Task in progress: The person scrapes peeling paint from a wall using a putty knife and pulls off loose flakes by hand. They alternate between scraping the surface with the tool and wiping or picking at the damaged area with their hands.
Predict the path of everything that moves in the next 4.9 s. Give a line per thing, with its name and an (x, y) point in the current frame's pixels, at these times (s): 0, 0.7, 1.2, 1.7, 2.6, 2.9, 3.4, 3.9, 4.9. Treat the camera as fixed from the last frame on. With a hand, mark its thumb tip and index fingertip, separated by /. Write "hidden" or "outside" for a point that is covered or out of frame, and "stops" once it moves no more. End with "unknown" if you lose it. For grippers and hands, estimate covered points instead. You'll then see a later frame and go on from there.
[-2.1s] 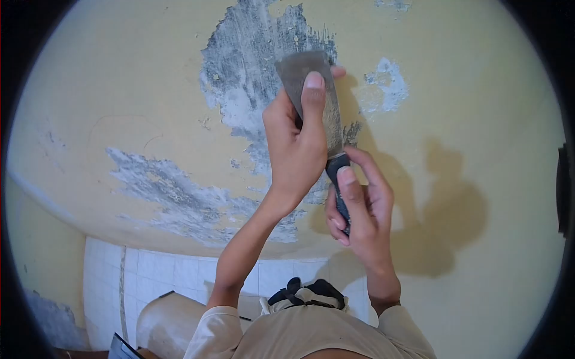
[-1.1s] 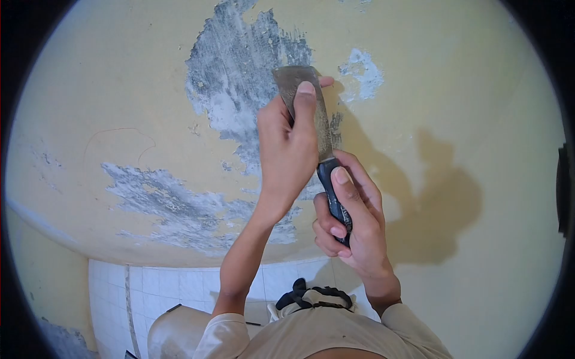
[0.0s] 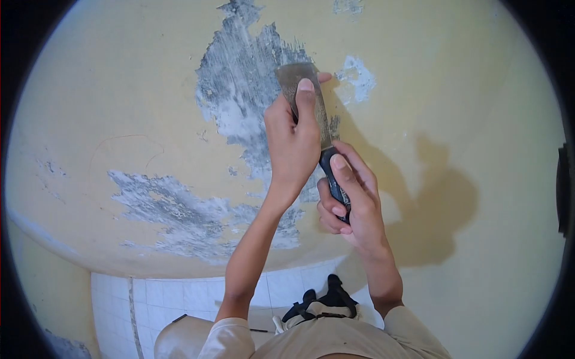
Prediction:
putty knife with black handle: (326, 142) (329, 144) (340, 136) (345, 98) (421, 216) (395, 228) (302, 143) (261, 110) (240, 119)
left hand: (312, 83)/(322, 87) (314, 81)/(329, 82) (313, 83)/(335, 83) (307, 36)/(335, 45) (383, 170)/(384, 150) (352, 276)/(353, 271) (293, 254)/(299, 245) (220, 237)/(225, 231) (214, 213)/(183, 191)
right hand: (341, 154)/(318, 145) (348, 153)/(325, 144) (361, 148)/(337, 144) (368, 119)/(340, 113) (423, 228)/(418, 222) (397, 246)/(398, 229) (308, 181)/(315, 131) (264, 152)/(271, 109) (233, 152)/(255, 113)

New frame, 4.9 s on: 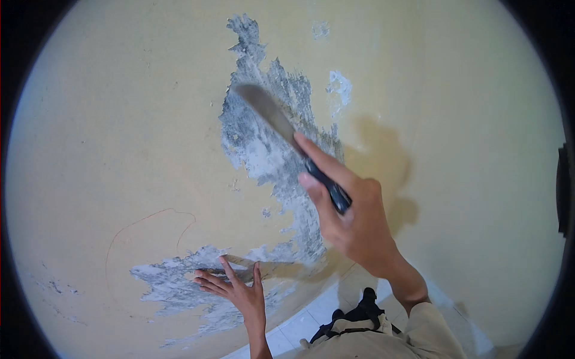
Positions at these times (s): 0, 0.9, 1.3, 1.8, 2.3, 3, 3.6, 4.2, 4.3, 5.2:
putty knife with black handle: (294, 144) (274, 131) (272, 139) (274, 130) (351, 148) (387, 216) (403, 189) (383, 159) (359, 141) (307, 102)
right hand: (301, 173)/(302, 135) (282, 170)/(281, 133) (280, 173)/(284, 133) (280, 170)/(283, 127) (350, 178)/(355, 145) (391, 231)/(387, 213) (412, 202)/(404, 185) (404, 175)/(386, 157) (385, 159)/(365, 130) (330, 125)/(312, 106)

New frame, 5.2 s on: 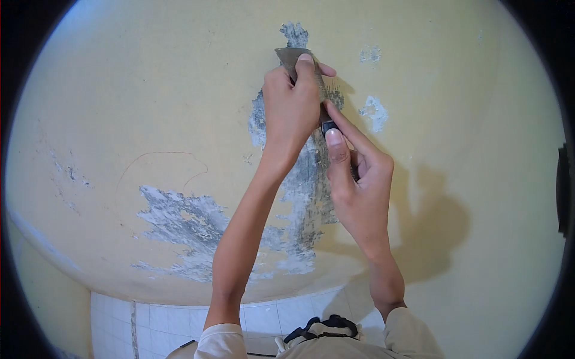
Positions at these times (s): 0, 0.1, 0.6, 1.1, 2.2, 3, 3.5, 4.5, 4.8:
putty knife with black handle: (323, 115) (323, 124) (325, 109) (329, 108) (287, 155) (289, 158) stops
left hand: (307, 55)/(325, 73) (307, 66)/(324, 84) (304, 55)/(328, 77) (308, 58)/(327, 74) (264, 100)/(286, 117) (270, 106)/(289, 122) stops
right hand: (329, 139)/(328, 119) (331, 140)/(328, 116) (337, 123)/(332, 100) (346, 127)/(333, 106) (310, 55)/(319, 54) (314, 58)/(322, 52) (314, 54)/(328, 49) (306, 56)/(318, 55) (309, 53)/(326, 50)

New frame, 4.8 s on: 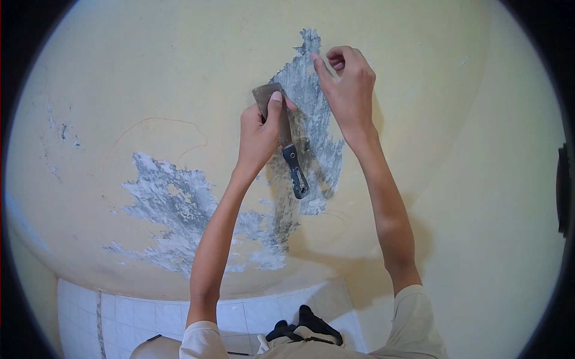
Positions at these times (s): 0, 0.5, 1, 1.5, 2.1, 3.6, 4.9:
putty knife with black handle: (286, 141) (285, 142) (282, 142) (281, 143) (315, 130) (341, 120) (341, 123)
left hand: (278, 94)/(291, 111) (277, 94)/(290, 109) (274, 95)/(288, 111) (273, 94)/(288, 112) (306, 80)/(321, 101) (325, 67)/(334, 81) (323, 69)/(335, 85)
right hand: (319, 55)/(332, 56) (324, 55)/(328, 53) (321, 55)/(326, 60) (355, 54)/(360, 63) (321, 145)/(307, 145) (353, 125)/(333, 130) (354, 130)/(335, 134)

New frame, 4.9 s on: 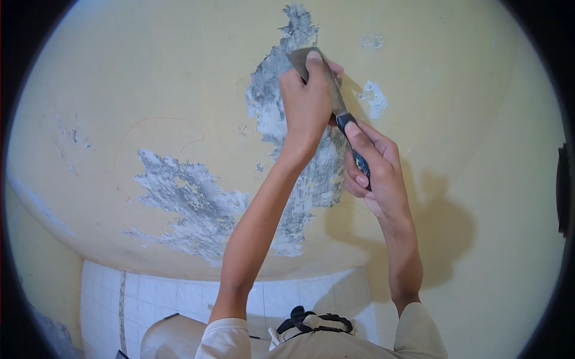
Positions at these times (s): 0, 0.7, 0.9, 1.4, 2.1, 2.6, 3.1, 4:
putty knife with black handle: (341, 112) (348, 113) (350, 106) (353, 94) (335, 107) (328, 110) (336, 101) (345, 86)
left hand: (314, 48)/(335, 67) (319, 56)/(341, 70) (317, 50)/(340, 65) (321, 35)/(343, 52) (314, 46)/(336, 69) (317, 48)/(330, 66) (317, 36)/(336, 56) (317, 26)/(335, 43)
right hand: (352, 121)/(332, 126) (362, 123)/(343, 131) (363, 116)/(345, 125) (367, 104)/(343, 110) (348, 122)/(325, 128) (337, 123)/(316, 130) (350, 110)/(324, 114) (362, 95)/(340, 105)

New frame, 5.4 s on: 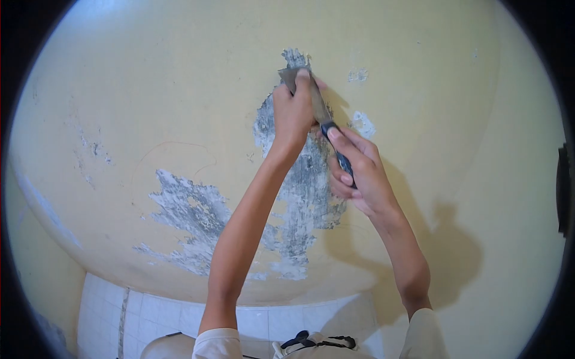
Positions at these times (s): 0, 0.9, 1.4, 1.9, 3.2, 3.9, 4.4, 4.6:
putty knife with black handle: (325, 122) (269, 271) (255, 302) (254, 308) (324, 120) (329, 112) (327, 123) (326, 96)
left hand: (304, 71)/(316, 83) (253, 240)/(262, 249) (238, 277)/(251, 288) (237, 282)/(249, 292) (304, 67)/(324, 79) (300, 60)/(324, 74) (307, 65)/(324, 78) (309, 44)/(326, 56)
right hand: (334, 129)/(318, 137) (305, 74)/(310, 67) (305, 63)/(311, 60) (314, 75)/(313, 62) (333, 131)/(317, 129) (348, 122)/(324, 124) (338, 136)/(323, 145) (341, 113)/(324, 120)

